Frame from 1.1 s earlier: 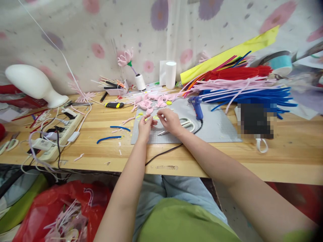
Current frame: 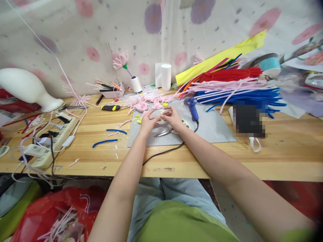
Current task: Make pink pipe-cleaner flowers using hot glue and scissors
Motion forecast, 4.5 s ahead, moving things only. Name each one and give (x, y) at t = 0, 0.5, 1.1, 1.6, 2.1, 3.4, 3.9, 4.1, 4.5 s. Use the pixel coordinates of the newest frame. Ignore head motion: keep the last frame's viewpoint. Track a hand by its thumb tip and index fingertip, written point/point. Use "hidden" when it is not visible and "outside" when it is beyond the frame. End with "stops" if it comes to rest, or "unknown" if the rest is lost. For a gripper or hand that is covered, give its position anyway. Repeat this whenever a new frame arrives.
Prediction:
left hand: (161, 117)/(155, 110) (157, 119)/(152, 113) (158, 118)/(154, 112) (153, 116)/(148, 115) (160, 121)/(154, 114) (157, 120)/(153, 116) (159, 121)/(150, 117) (160, 122)/(150, 117) (154, 118)/(147, 115)
right hand: (160, 116)/(164, 109) (160, 115)/(163, 109) (159, 118)/(162, 111) (160, 116)/(160, 110) (159, 118)/(159, 110) (158, 120)/(160, 112) (157, 120)/(159, 113) (157, 121)/(159, 114) (159, 115)/(163, 112)

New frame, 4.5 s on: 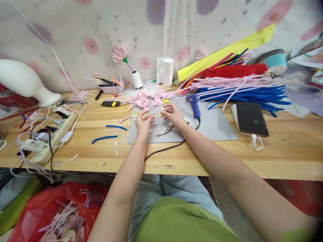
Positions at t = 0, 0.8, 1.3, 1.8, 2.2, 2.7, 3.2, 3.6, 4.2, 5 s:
left hand: (154, 114)/(148, 112) (163, 117)/(161, 117) (160, 116)/(155, 113) (159, 117)/(154, 113) (157, 115)/(153, 112) (154, 112)/(150, 112) (158, 116)/(151, 112) (157, 116)/(147, 114) stops
right hand: (160, 111)/(164, 108) (160, 112)/(163, 109) (160, 114)/(159, 112) (159, 115)/(160, 109) (159, 115)/(159, 111) stops

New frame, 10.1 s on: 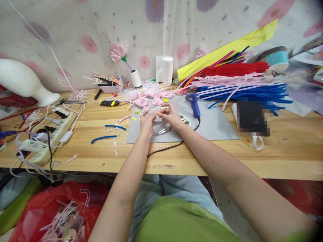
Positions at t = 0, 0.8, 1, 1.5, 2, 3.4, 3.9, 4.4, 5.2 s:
blue hot glue gun: (194, 101) (194, 101) (194, 101) (194, 101) (194, 101) (198, 91) (173, 111) stops
left hand: (156, 110)/(150, 110) (156, 114)/(146, 115) (157, 114)/(146, 116) (156, 113)/(148, 114) (155, 112)/(151, 112) (152, 113)/(144, 113) stops
right hand: (157, 115)/(162, 107) (158, 116)/(161, 109) (158, 116)/(160, 109) (156, 116)/(160, 110) (156, 115)/(161, 110) (187, 99)/(188, 99) (168, 118)/(169, 117) (168, 119)/(169, 118) (168, 118)/(168, 116)

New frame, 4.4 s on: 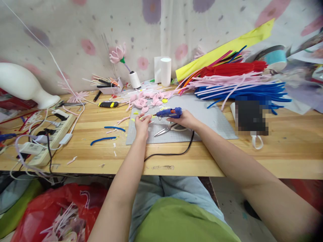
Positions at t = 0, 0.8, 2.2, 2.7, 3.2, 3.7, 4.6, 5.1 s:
blue hot glue gun: (171, 113) (171, 112) (190, 99) stops
right hand: (167, 120)/(168, 119) (166, 119)/(167, 116) (179, 116)/(187, 114) (151, 118)/(152, 118) (155, 118)/(156, 119) stops

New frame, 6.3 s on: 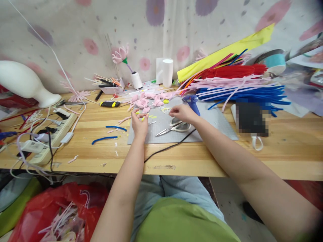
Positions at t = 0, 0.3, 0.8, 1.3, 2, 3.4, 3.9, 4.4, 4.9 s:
left hand: (148, 116)/(140, 109) (156, 118)/(154, 109) (153, 116)/(149, 107) (151, 115)/(146, 107) (142, 115)/(138, 110) (133, 115)/(135, 112) (154, 114)/(154, 110) (131, 112)/(133, 116) (137, 116)/(128, 108)
right hand: (171, 115)/(170, 115) (176, 115)/(175, 115) (175, 117)/(173, 117) (156, 116)/(154, 111) (162, 115)/(162, 115) (166, 115)/(163, 116) (167, 104)/(166, 112) (155, 122)/(154, 122) (157, 119)/(152, 117)

